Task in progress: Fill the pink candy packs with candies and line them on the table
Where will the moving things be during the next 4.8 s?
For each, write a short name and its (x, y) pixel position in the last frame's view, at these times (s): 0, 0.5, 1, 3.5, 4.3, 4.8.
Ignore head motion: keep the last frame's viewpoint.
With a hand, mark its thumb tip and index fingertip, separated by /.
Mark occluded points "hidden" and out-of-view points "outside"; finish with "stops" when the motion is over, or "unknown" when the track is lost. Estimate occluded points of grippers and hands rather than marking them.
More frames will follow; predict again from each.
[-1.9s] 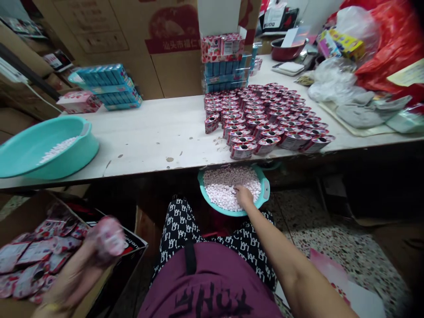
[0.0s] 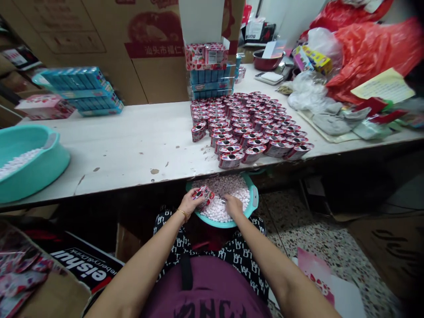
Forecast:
narrow metal scoop: (222, 198) (223, 186) (219, 188) (224, 204) (226, 191) (232, 191)
pink candy pack: (203, 194) (202, 190) (206, 192) (189, 129) stops
pink candy pack: hidden hidden hidden (28, 291) (206, 193) (211, 199)
left hand: (206, 197)/(201, 189) (203, 196)/(203, 186) (207, 198)/(208, 188) (45, 278)/(36, 263) (209, 200)/(211, 188) (212, 194)/(210, 188)
right hand: (226, 200)/(221, 198) (236, 188)/(230, 187) (232, 186)/(228, 188) (227, 203)/(225, 200) (241, 191)/(233, 190) (245, 194)/(238, 192)

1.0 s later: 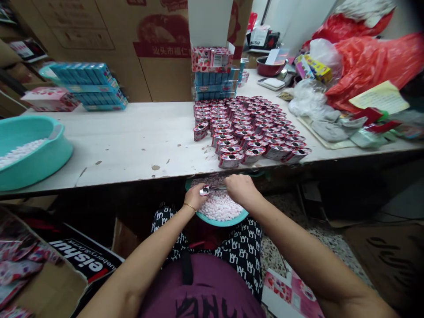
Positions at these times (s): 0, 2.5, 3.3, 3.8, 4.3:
narrow metal scoop: (219, 185) (222, 203) (225, 189) (230, 190) (226, 191)
pink candy pack: (205, 190) (191, 128) stops
pink candy pack: hidden (29, 274) (206, 191) (209, 196) (211, 193)
left hand: (206, 196)/(208, 186) (47, 263)/(38, 249) (207, 198)/(210, 186) (211, 192)/(209, 186) (205, 191)/(208, 189)
right hand: (231, 184)/(227, 186) (225, 202)/(223, 200) (239, 190)/(232, 189) (243, 193)/(236, 192) (238, 191)/(233, 192)

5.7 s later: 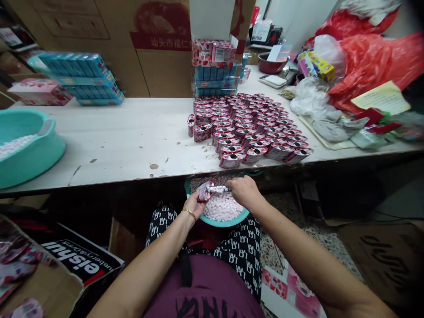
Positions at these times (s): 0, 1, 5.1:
narrow metal scoop: (220, 188) (229, 190) (223, 199)
pink candy pack: (204, 192) (197, 190) (207, 136)
left hand: (200, 189)/(202, 185) (192, 189)/(193, 188) (71, 240)/(86, 223)
right hand: (233, 188)/(230, 190) (247, 193)/(242, 193) (227, 202)/(223, 199)

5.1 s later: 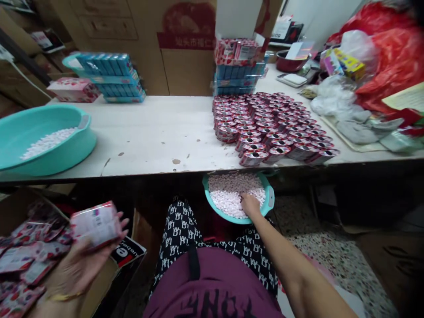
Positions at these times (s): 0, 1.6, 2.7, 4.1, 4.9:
narrow metal scoop: (240, 196) (240, 195) (242, 180) (243, 203) (240, 200)
pink candy pack: (97, 225) (222, 184) (222, 185) (229, 140) (229, 140)
left hand: (117, 221)/(125, 208) (228, 190)/(224, 182) (223, 191)/(225, 181) unknown
right hand: (245, 199)/(241, 197) (249, 200)/(242, 198) (261, 181)/(255, 183) (254, 204)/(245, 202) (241, 200)/(238, 198)

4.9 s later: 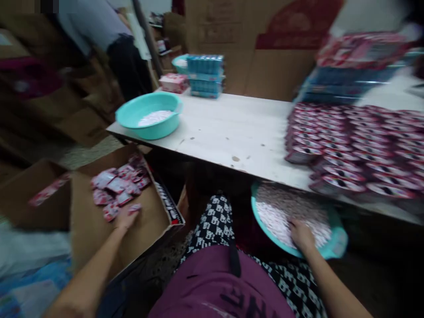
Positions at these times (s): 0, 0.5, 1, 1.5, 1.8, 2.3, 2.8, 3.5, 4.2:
narrow metal scoop: (290, 224) (291, 214) (305, 209) (320, 218) (314, 212) (308, 225) (295, 209) (305, 212) (321, 216)
pink candy pack: hidden (246, 198) (274, 199) (277, 203) (274, 204) (264, 198) (264, 196) (274, 200) (276, 202)
right hand: (292, 224)/(287, 221) (302, 224)/(295, 220) (325, 220)/(316, 217) (345, 232)/(331, 227) (345, 226)/(330, 223) (330, 232)/(317, 229) (312, 220)/(303, 215) unknown

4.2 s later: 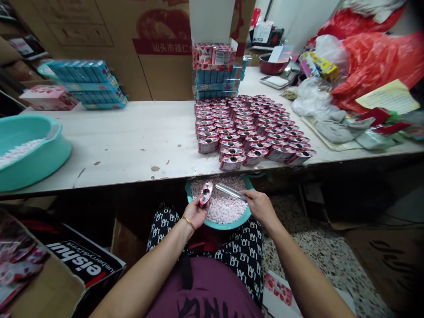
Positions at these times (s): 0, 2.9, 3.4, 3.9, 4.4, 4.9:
narrow metal scoop: (230, 192) hidden (229, 207) (219, 199) (225, 189) (223, 186)
pink candy pack: (206, 193) hidden (211, 151) stops
pink candy pack: hidden hidden hidden (84, 256) (195, 193) (202, 189)
left hand: (202, 196)/(204, 193) (32, 268)/(40, 259) unknown

